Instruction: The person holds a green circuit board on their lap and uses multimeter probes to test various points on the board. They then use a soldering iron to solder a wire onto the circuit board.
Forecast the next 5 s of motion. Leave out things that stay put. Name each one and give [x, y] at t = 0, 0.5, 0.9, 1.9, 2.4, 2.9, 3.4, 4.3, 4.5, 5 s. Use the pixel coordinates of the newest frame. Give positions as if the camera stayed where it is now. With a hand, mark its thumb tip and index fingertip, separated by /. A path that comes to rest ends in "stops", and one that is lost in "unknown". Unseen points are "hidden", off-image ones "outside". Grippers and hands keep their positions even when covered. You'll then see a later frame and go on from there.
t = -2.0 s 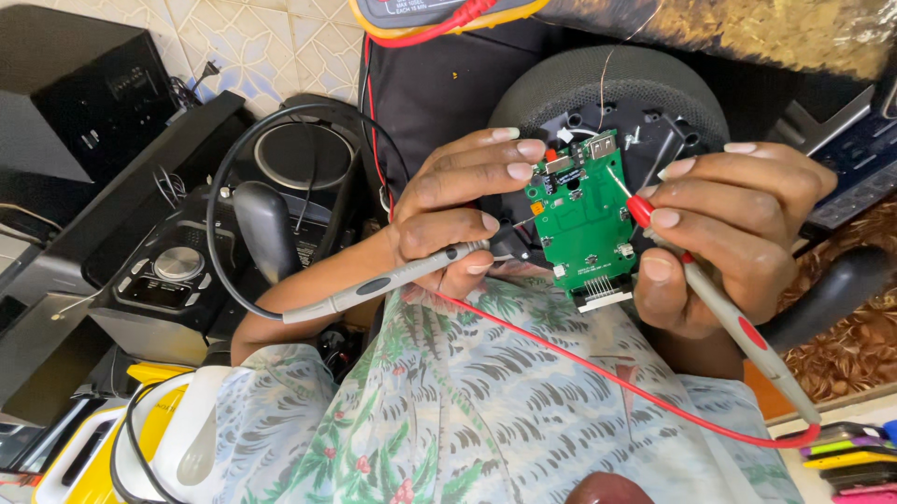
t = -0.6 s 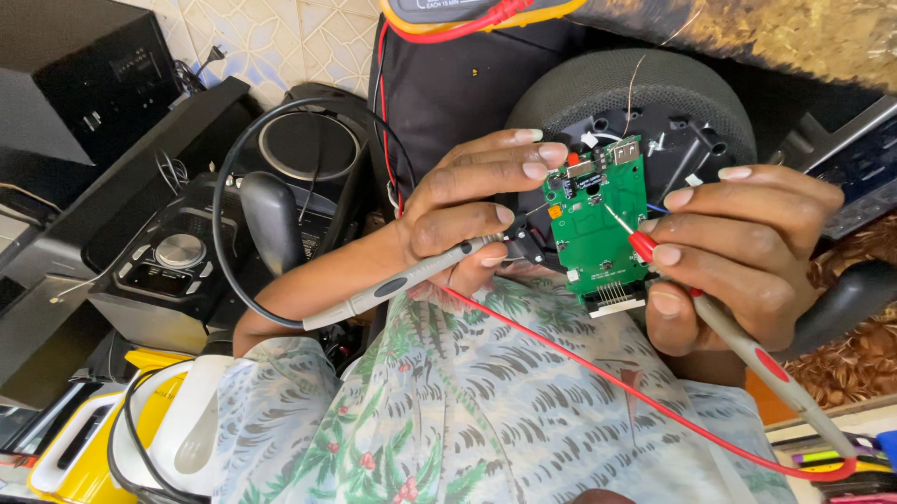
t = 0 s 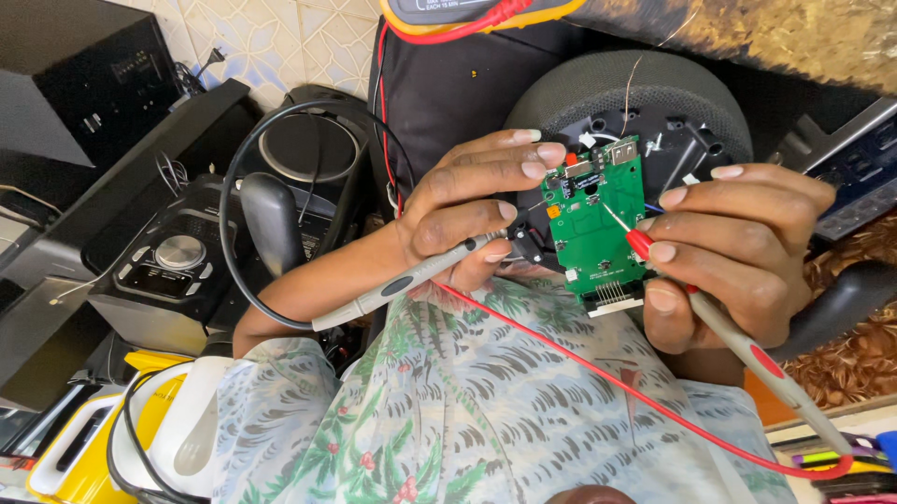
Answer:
red-tipped multimeter probe: [722, 325] [728, 323] [721, 321] [700, 314] [703, 313] [702, 314] [714, 308] [704, 299] [707, 298] [718, 304]
black-tipped multimeter probe: [422, 273] [428, 267] [427, 268] [432, 269] [442, 272] [444, 271] [447, 272] stops
left hand: [483, 253]/[500, 224] [497, 257]/[511, 220] [498, 255]/[511, 220] [501, 258]/[516, 222] [503, 251]/[519, 215] [508, 249]/[522, 218] [512, 250]/[526, 218] [513, 246]/[527, 215] stops
right hand: [666, 292]/[660, 255] [671, 289]/[659, 253] [665, 285]/[654, 249] [639, 284]/[634, 246] [640, 285]/[635, 245] [642, 286]/[637, 245] [666, 276]/[671, 233] [661, 260]/[660, 217] [666, 262]/[665, 218] [671, 269]/[668, 221]

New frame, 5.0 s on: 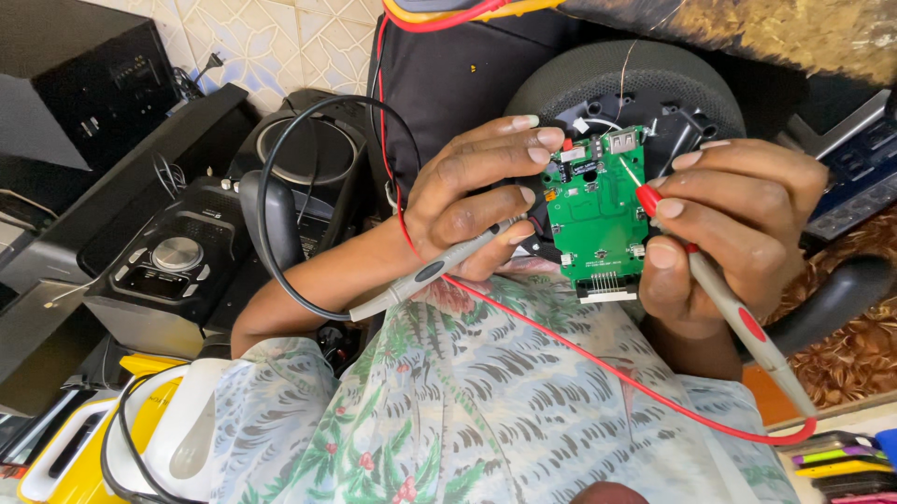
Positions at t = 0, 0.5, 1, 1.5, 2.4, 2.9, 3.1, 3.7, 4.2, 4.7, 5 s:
red-tipped multimeter probe: [716, 287] [707, 282] [707, 282] [706, 282] [700, 278] [692, 281] stops
right hand: [669, 252]/[665, 207] [662, 243]/[661, 206] [662, 242]/[660, 202] [661, 245]/[659, 203] [654, 237]/[651, 199] [650, 245]/[647, 202] [651, 241]/[646, 199] [649, 241]/[646, 199] [648, 240]/[644, 199] [649, 242]/[644, 198] [652, 245]/[648, 205]

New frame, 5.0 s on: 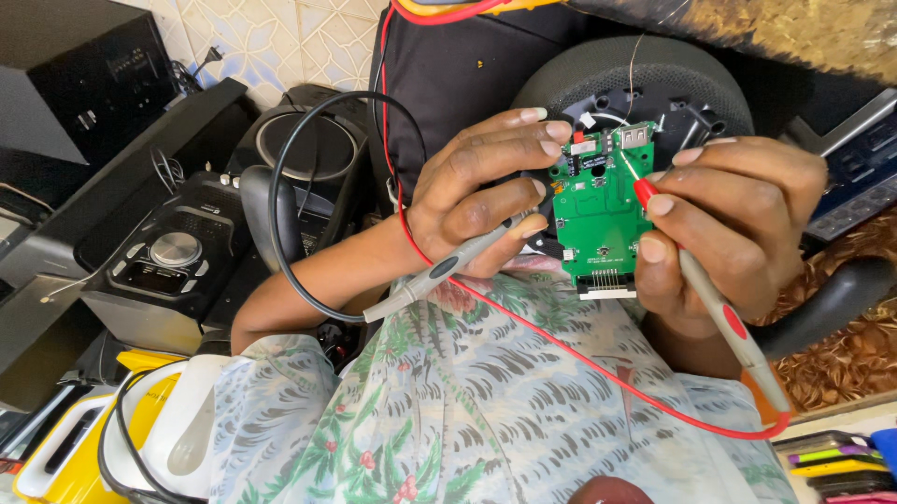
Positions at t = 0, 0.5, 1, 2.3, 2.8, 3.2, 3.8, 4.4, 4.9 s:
red-tipped multimeter probe: [704, 284] [706, 282] [705, 281] [718, 282] [707, 325] [660, 421] [587, 309] stops
black-tipped multimeter probe: [462, 253] [463, 254] [463, 251] [461, 255] [449, 258] [435, 344] [464, 268] stops
thin copper wire: [631, 69] [631, 69] [631, 69] [631, 69] [631, 69] [631, 69] [631, 69] [631, 69] [690, 108]
left hand: [534, 224]/[539, 195] [534, 224]/[537, 195] [534, 222]/[537, 196] [533, 227]/[537, 199] [516, 263]/[530, 226] [491, 354]/[497, 320] [479, 326]/[468, 305] [497, 324]/[493, 318] [546, 388]/[524, 362]
right hand: [661, 245]/[657, 205] [666, 244]/[664, 202] [664, 245]/[661, 200] [671, 248]/[671, 204] [668, 306]/[695, 262] [632, 410]/[617, 402] [622, 329]/[593, 302] [758, 56]/[750, 27] [709, 48]/[730, 60]

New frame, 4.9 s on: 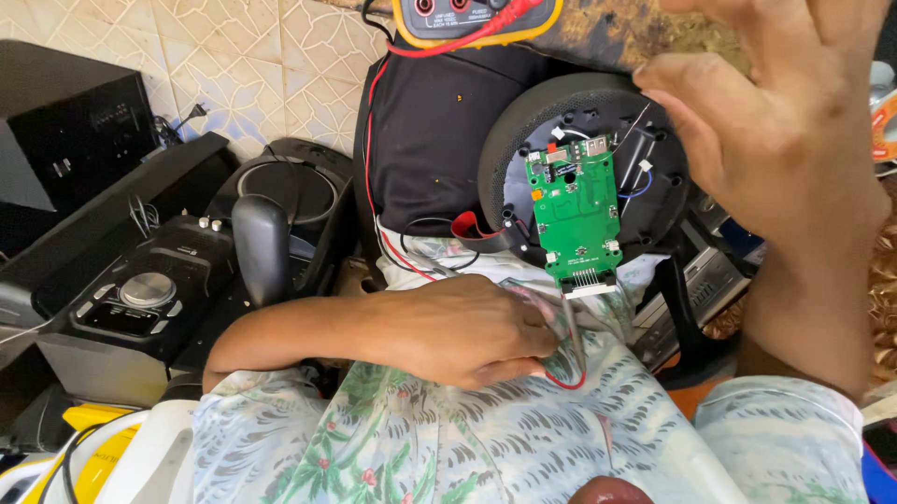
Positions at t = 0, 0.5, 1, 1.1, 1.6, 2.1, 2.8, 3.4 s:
thin copper wire: [638, 120] [642, 151] [635, 142] [636, 145] [656, 149] [635, 159] [624, 155] [619, 157]
small copper-wound motor coil: hidden [618, 30] [593, 31] [592, 49] stops
left hand: [539, 374]/[515, 354] [553, 326]/[541, 313] [468, 142]/[475, 114] [474, 139]/[479, 117] [475, 133]/[483, 114] [468, 132]/[475, 111] [513, 182]/[540, 180] [505, 172]/[527, 173]
right hand: [646, 62]/[662, 71] [611, 181]/[626, 172] [616, 213]/[621, 192] [616, 217]/[624, 202] [598, 179]/[602, 181] [580, 221]/[582, 219] [572, 223]/[568, 225] [585, 205]/[590, 199]

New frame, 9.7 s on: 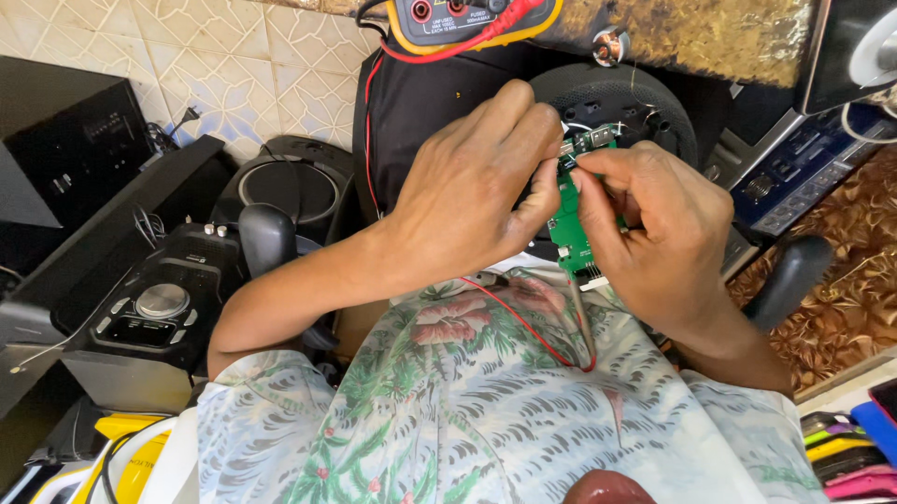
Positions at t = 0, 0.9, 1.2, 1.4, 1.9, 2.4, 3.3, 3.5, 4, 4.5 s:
green circuit board: [582, 206] [575, 203] [572, 205] [571, 207] [577, 209] [575, 207] [566, 207] [564, 207] [560, 209] [568, 212]
right hand: [585, 168]/[585, 168] [575, 166]/[571, 168] [575, 159]/[570, 170] [567, 166]/[570, 171] [581, 169]/[580, 162] [575, 171]/[578, 165] [573, 164]/[568, 165] [569, 161]/[565, 170] [553, 168]/[556, 174] [568, 162]/[563, 173]

